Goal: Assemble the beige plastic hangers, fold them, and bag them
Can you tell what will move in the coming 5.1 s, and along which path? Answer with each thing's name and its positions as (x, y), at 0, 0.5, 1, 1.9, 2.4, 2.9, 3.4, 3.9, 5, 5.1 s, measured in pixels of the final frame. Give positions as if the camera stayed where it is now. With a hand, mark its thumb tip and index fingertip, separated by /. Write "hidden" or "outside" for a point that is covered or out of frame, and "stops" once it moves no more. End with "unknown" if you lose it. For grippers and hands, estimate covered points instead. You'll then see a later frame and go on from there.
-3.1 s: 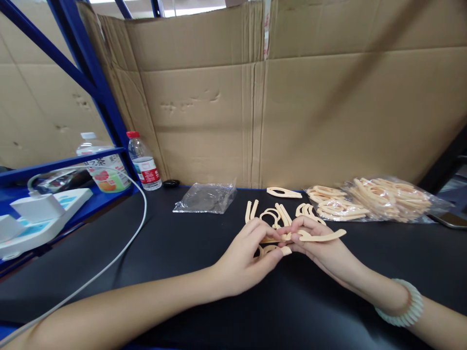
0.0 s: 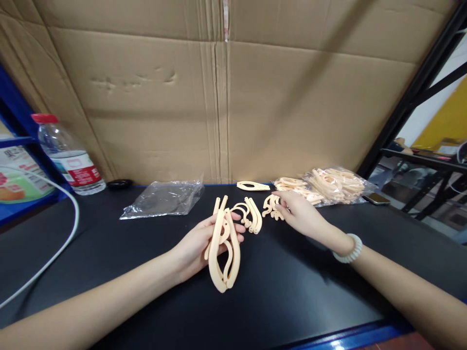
beige folding plastic hanger: (224, 252) (227, 254) (240, 246) (230, 239) (222, 232) (219, 230) (219, 232) stops
curved beige hanger arm: hidden hidden hidden (256, 240) (264, 221) (261, 217) (258, 213) (259, 212) (255, 213) (254, 212)
left hand: (231, 225)/(239, 219) (235, 227)/(242, 221) (249, 237)/(248, 237) (235, 226)/(232, 234) (220, 218)/(224, 229) stops
right hand: (276, 206)/(269, 197) (239, 276)/(239, 270) (244, 261)/(243, 260) (253, 246)/(252, 256) (266, 224)/(258, 229) (266, 223)/(260, 230) (265, 226)/(256, 223) (269, 218)/(263, 215) (266, 222)/(260, 218) (261, 231)/(252, 225)

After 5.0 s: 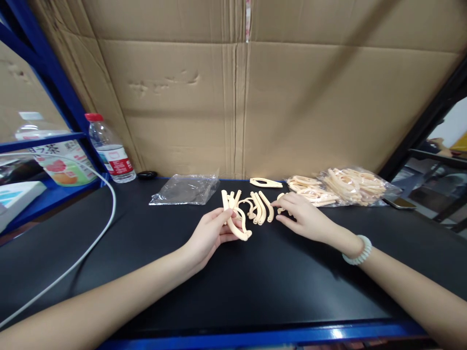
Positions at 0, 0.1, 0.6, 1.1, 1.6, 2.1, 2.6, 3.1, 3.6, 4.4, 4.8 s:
beige folding plastic hanger: (236, 221) (236, 222) (236, 221) (236, 222) (244, 230) (250, 226) (244, 237) (230, 265) (230, 266) (228, 271) (214, 255)
small beige hanger end clip: hidden hidden hidden hidden hidden (251, 205) (280, 257) (281, 264) (280, 264) (278, 266) (272, 243)
beige hanger hook: hidden hidden hidden hidden (255, 223) (261, 240) (236, 266) (223, 311) (225, 312) (220, 323) (199, 308)
left hand: (235, 209)/(238, 219) (235, 209)/(238, 219) (235, 209)/(238, 219) (235, 209)/(239, 219) (250, 219)/(251, 219) (248, 223)/(251, 222) (246, 229)/(253, 222) (242, 235)/(244, 241) (241, 234)/(245, 237) (243, 232)/(248, 236) (241, 219)/(239, 231)
right hand: (278, 215)/(272, 211) (273, 223)/(264, 217) (265, 238)/(253, 224) (270, 229)/(259, 215) (262, 245)/(248, 242) (271, 220)/(261, 211) (260, 227)/(257, 237) (257, 234)/(261, 248) (259, 232)/(269, 251) (262, 232)/(279, 251) (269, 238)/(266, 247)

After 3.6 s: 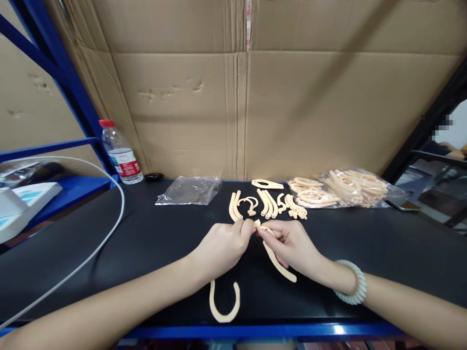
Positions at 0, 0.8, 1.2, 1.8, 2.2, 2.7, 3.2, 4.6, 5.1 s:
beige folding plastic hanger: (230, 262) (225, 268) (212, 253) (236, 236) (226, 215) (227, 219) (225, 227) (219, 227) (217, 207)
small beige hanger end clip: (277, 261) (275, 263) (270, 241) (289, 203) hidden hidden hidden hidden hidden
beige hanger hook: (225, 306) (219, 315) (200, 302) (270, 241) (268, 235) (265, 227) (261, 241) (272, 242) (271, 226)
left hand: (241, 233)/(246, 236) (243, 230)/(248, 235) (241, 219)/(239, 230) (225, 201)/(224, 207) (218, 198)/(216, 204) (225, 203)/(221, 199) (251, 239)/(250, 244) (255, 246)/(250, 252) (236, 220)/(240, 224)
right hand: (258, 230)/(267, 249) (261, 230)/(277, 248) (267, 235)/(264, 245) (292, 201)/(281, 205) (282, 209)/(269, 200) (264, 229)/(262, 228) (258, 241)/(260, 242) (257, 252)/(261, 255) (263, 230)/(263, 233)

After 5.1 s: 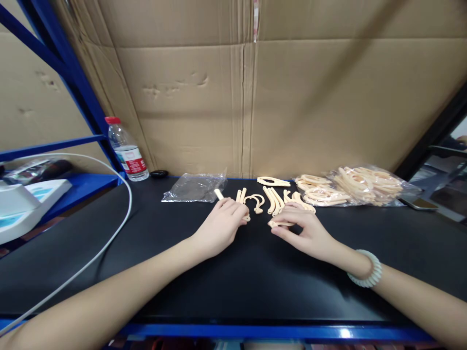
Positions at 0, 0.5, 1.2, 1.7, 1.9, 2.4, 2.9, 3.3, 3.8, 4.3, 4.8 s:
beige folding plastic hanger: (228, 204) (237, 201) (235, 199) (230, 196) stops
beige hanger hook: (281, 224) (277, 221) (277, 216) (275, 214) (275, 212) (255, 200) (255, 193) (254, 192) stops
left hand: (243, 218)/(248, 221) (233, 218)/(244, 214) (256, 238)/(258, 219) (258, 245)/(256, 214) (256, 242)/(257, 213) (252, 239)/(254, 211) (251, 236)/(251, 210) (248, 231)/(249, 208) (247, 211)/(250, 204) (247, 207)/(250, 202) (249, 206)/(251, 205)
right hand: (272, 228)/(272, 231) (273, 225)/(271, 226) (274, 221)/(267, 217) (275, 218)/(269, 215) (274, 215)/(269, 213) (256, 211)/(254, 214) (255, 200)/(257, 206) (260, 195)/(255, 192) (270, 214)/(266, 206) (286, 207)/(282, 195) (288, 199)/(287, 196)

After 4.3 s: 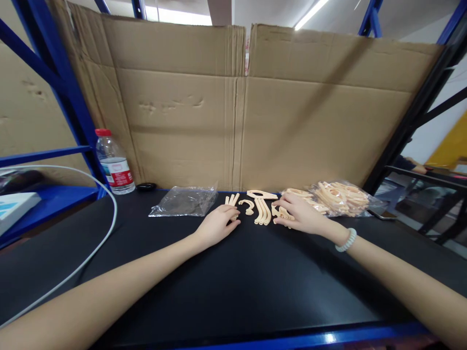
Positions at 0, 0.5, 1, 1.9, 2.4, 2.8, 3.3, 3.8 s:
beige folding plastic hanger: (262, 194) (262, 194) (263, 194) (259, 228) (250, 217) (248, 219) (263, 229) (243, 252)
small beige hanger end clip: hidden hidden hidden hidden hidden (278, 186) (280, 203) (275, 215)
left hand: (238, 221)/(241, 216) (240, 220)/(242, 219) (240, 221)/(243, 223) (255, 233)/(254, 223) (242, 216)/(241, 221) (233, 208)/(235, 213) (258, 240)/(263, 239) (263, 239)/(257, 246)
right hand: (275, 220)/(271, 209) (276, 212)/(276, 209) (266, 196)/(266, 191) (266, 221)/(259, 215) (270, 219)/(266, 223) (278, 202)/(282, 208) (266, 221)/(264, 224) (260, 235)/(260, 235)

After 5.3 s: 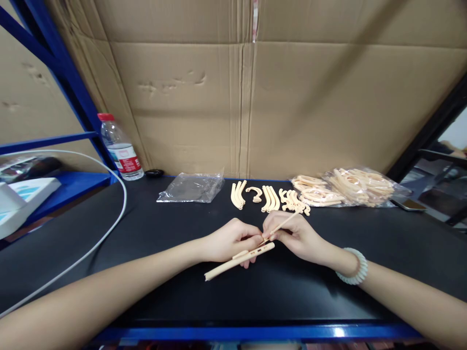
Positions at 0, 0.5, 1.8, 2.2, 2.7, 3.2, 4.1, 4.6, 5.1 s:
beige folding plastic hanger: (241, 259) (241, 260) (246, 232) (246, 231) (251, 220) (247, 219) (241, 216) (242, 215) (249, 222)
small beige hanger end clip: (283, 224) (285, 225) (297, 196) (294, 199) hidden hidden hidden hidden hidden
curved beige hanger arm: hidden hidden hidden hidden (268, 228) (266, 226) (279, 196) stops
left hand: (272, 239)/(257, 256) (271, 239)/(257, 255) (250, 209)/(258, 206) (246, 203)/(257, 204) (254, 205)/(256, 208) (248, 203)/(251, 206) (238, 200)/(245, 204) (243, 199)/(246, 203) (257, 207)/(254, 209)
right hand: (268, 232)/(265, 243) (269, 232)/(265, 243) (298, 197)/(291, 195) (256, 262)/(256, 257) (262, 229)/(264, 228) (269, 224)/(268, 236) (282, 206)/(275, 210) (281, 205)/(278, 208) (271, 225)/(259, 225)

